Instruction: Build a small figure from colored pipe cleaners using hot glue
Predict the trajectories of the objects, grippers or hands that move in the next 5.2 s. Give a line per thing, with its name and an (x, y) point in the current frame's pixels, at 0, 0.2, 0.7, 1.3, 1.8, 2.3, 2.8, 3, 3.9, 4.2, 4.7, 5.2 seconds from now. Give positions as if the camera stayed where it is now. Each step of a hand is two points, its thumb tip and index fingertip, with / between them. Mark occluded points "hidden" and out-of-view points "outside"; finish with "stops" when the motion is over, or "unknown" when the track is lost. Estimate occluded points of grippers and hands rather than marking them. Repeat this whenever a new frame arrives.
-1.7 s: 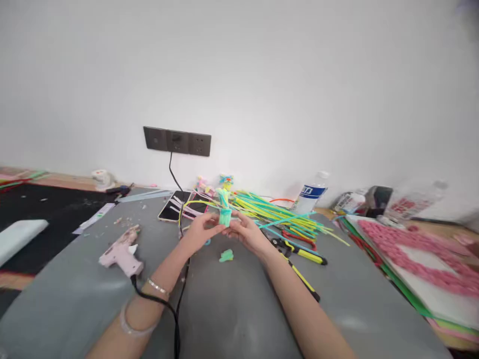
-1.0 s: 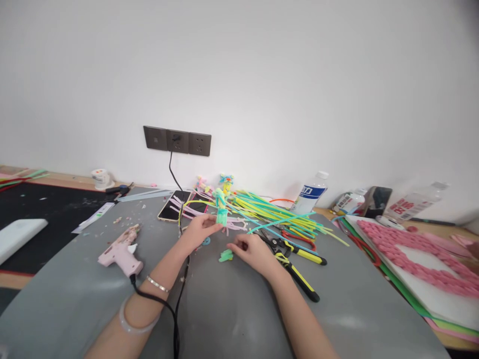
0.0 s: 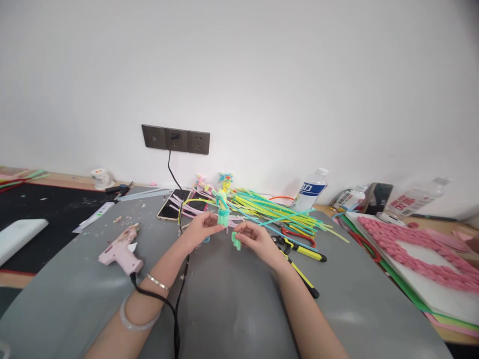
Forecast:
green and yellow pipe cleaner figure: (223, 208) (224, 210) (227, 211) (229, 214) (231, 217) (231, 217) (231, 218) (232, 218) (231, 219) (232, 217) (233, 218) (231, 214)
small green pipe cleaner piece: (236, 240) (238, 235) (236, 231) (235, 233) (235, 234) (235, 234) (234, 234) (235, 234) (235, 234) (235, 232) (236, 239) (236, 230)
left hand: (228, 227)/(221, 224) (230, 229)/(220, 226) (233, 235)/(221, 228) (233, 238)/(222, 233) (233, 241)/(224, 233) (233, 241)/(223, 234) (233, 242)/(223, 235) (233, 242)/(223, 236) (232, 241)/(223, 236) (232, 238)/(225, 233) (231, 244)/(231, 237) (234, 236)/(228, 227)
right hand: (234, 234)/(234, 234) (238, 228)/(238, 226) (239, 229)/(240, 226) (237, 231)/(239, 229) (237, 232)/(239, 230) (237, 231)/(242, 229) (237, 232)/(242, 230) (237, 233)/(242, 230) (237, 233)/(243, 231) (239, 229)/(243, 228) (250, 227)/(238, 223) (242, 230)/(243, 226)

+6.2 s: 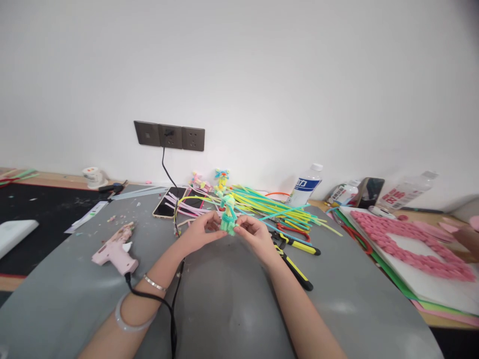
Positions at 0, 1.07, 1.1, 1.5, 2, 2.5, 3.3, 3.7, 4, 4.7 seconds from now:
green and yellow pipe cleaner figure: (228, 212) (226, 211) (226, 211) (227, 213) (227, 213) (228, 214) (225, 215) (224, 219) (229, 222) (226, 226)
left hand: (228, 233)/(218, 228) (226, 231)/(218, 227) (226, 231)/(218, 227) (227, 232)/(218, 228) (228, 232)/(218, 228) (227, 232)/(218, 228) (226, 235)/(223, 229) (229, 235)/(227, 222) (229, 238)/(230, 224) (228, 238)/(225, 235)
right hand: (233, 227)/(237, 229) (231, 228)/(235, 228) (231, 228)/(235, 228) (232, 228)/(234, 230) (232, 227)/(235, 229) (233, 226)/(234, 229) (231, 228)/(235, 230) (234, 235)/(240, 222) (230, 241)/(231, 217) (229, 241)/(231, 223)

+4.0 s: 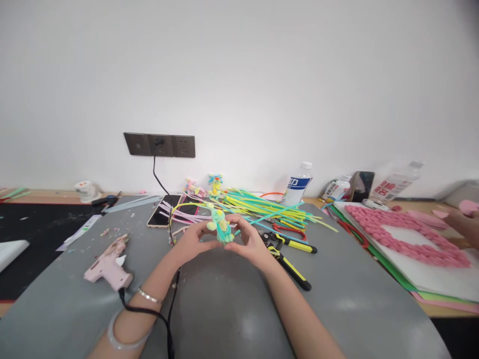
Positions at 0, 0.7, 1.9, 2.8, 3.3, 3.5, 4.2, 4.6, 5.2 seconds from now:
green and yellow pipe cleaner figure: (222, 227) (219, 232) (222, 227) (219, 222) (215, 223) (215, 224) (217, 230) (219, 233) (232, 229)
left hand: (224, 244)/(224, 229) (222, 244)/(219, 241) (223, 251)/(221, 221) (213, 223)/(214, 211) (214, 221)/(212, 217) (214, 222)/(212, 217) (218, 230)/(214, 218) (218, 227)/(216, 225) (219, 238)/(222, 230)
right hand: (224, 247)/(224, 222) (223, 247)/(224, 228) (228, 239)/(233, 225) (227, 235)/(231, 223) (221, 239)/(223, 226) (218, 240)/(223, 229) (221, 234)/(221, 225) (222, 229)/(224, 224) (236, 217)/(240, 218)

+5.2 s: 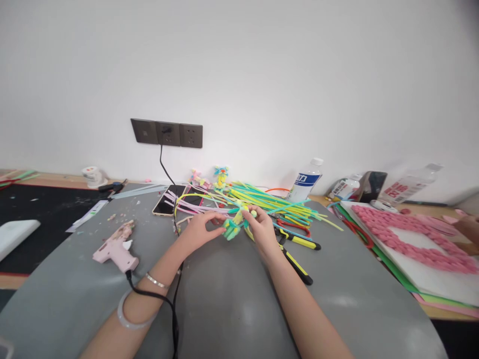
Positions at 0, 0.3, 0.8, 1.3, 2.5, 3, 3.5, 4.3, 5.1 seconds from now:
right hand: (241, 209)/(245, 210) (242, 209)/(244, 210) (240, 211)/(243, 211) (239, 212)/(244, 212) (233, 221)/(234, 213) (232, 222)/(236, 216) (232, 225)/(234, 211) (235, 222)/(239, 221) (233, 225)/(235, 222)

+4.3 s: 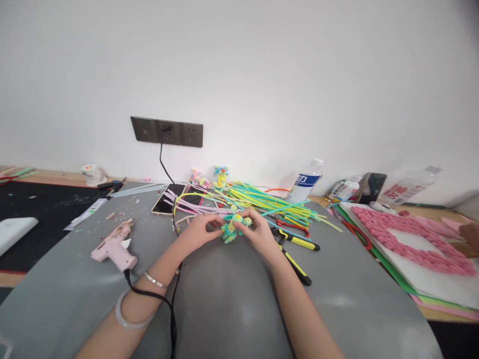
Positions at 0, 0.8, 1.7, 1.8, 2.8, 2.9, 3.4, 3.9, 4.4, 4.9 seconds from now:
right hand: (234, 222)/(239, 221) (232, 224)/(235, 222) (233, 237)/(233, 215) (231, 243)/(231, 220) (227, 244)/(224, 227) stops

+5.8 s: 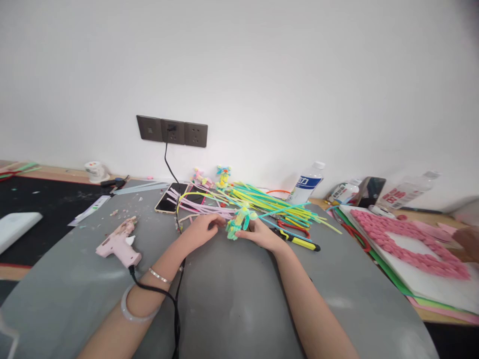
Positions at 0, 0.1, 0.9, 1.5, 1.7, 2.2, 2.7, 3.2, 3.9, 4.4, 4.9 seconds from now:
green and yellow pipe cleaner figure: (240, 219) (243, 218) (238, 218) (238, 216) (236, 214) (234, 223) (234, 229) stops
left hand: (216, 228)/(227, 227) (215, 226)/(227, 225) (231, 235)/(230, 218) (226, 226)/(227, 213) (223, 225)/(225, 212) (220, 230)/(224, 217) (223, 237)/(224, 222) (213, 203)/(207, 213) (222, 209)/(219, 218) (203, 199)/(201, 195) (190, 204)/(187, 192)
right hand: (233, 234)/(230, 224) (237, 230)/(232, 221) (231, 229)/(229, 217) (239, 228)/(233, 206) (245, 219)/(235, 204) (245, 214)/(239, 203) (260, 205)/(255, 202) (253, 196)/(248, 195) (250, 199)/(247, 202) (251, 199)/(247, 197) (253, 204)/(248, 200)

